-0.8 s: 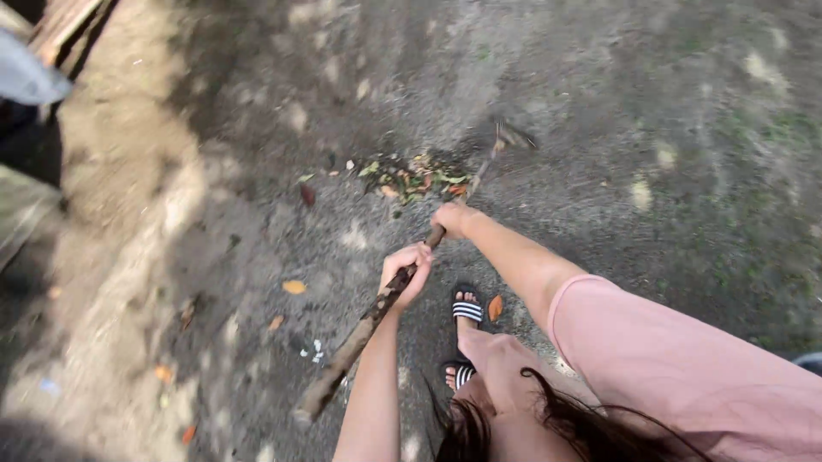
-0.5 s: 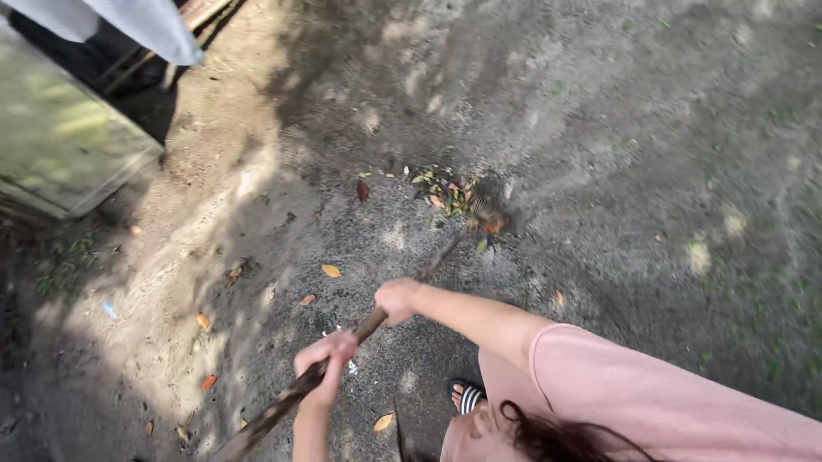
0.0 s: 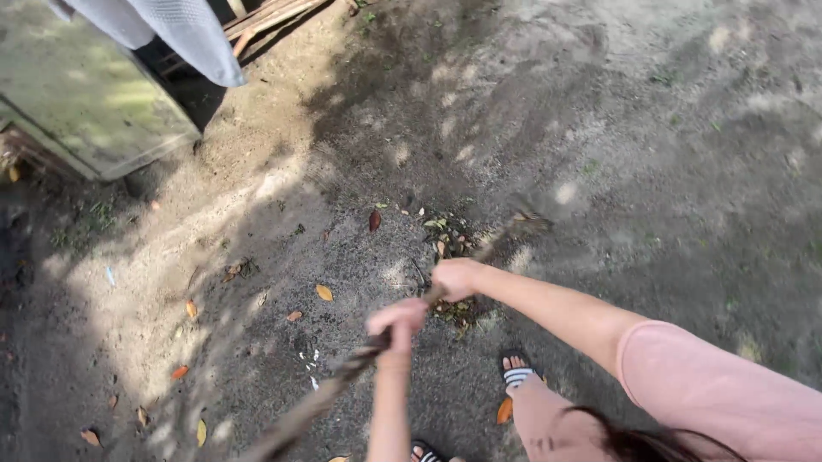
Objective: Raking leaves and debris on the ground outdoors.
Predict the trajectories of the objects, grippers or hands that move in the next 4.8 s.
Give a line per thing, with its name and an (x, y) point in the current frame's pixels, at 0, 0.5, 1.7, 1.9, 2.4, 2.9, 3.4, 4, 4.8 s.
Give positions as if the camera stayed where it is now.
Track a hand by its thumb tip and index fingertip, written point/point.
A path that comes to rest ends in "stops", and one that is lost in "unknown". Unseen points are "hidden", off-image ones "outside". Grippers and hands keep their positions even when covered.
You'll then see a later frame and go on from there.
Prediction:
rake with long wooden handle: (429, 298) (357, 391) outside outside (424, 303) outside (450, 402) outside (436, 431)
small pile of leaves and debris: (452, 267) (440, 279) (398, 354) (373, 394) (374, 331) (399, 352) (404, 400) outside (378, 408)
left hand: (409, 304)/(418, 319) (312, 426)/(323, 452) outside outside (420, 315)/(420, 326) outside (433, 442)/outside outside outside/(429, 449)
right hand: (446, 299)/(448, 296) (374, 388)/(372, 389) outside outside (441, 298)/(438, 298) outside (468, 390)/(460, 390) outside (450, 409)/(445, 417)

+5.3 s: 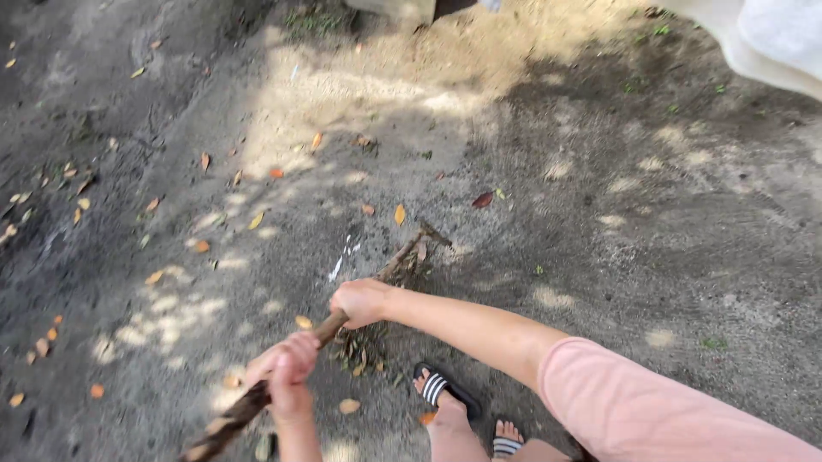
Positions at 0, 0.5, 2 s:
rake with long wooden handle: (333, 325) (414, 218) (276, 117)
left hand: (286, 355)/(294, 374) (390, 213)/(393, 214) (238, 99)/(248, 111)
right hand: (347, 321)/(347, 316) (422, 227)/(420, 220) (291, 138)/(294, 139)

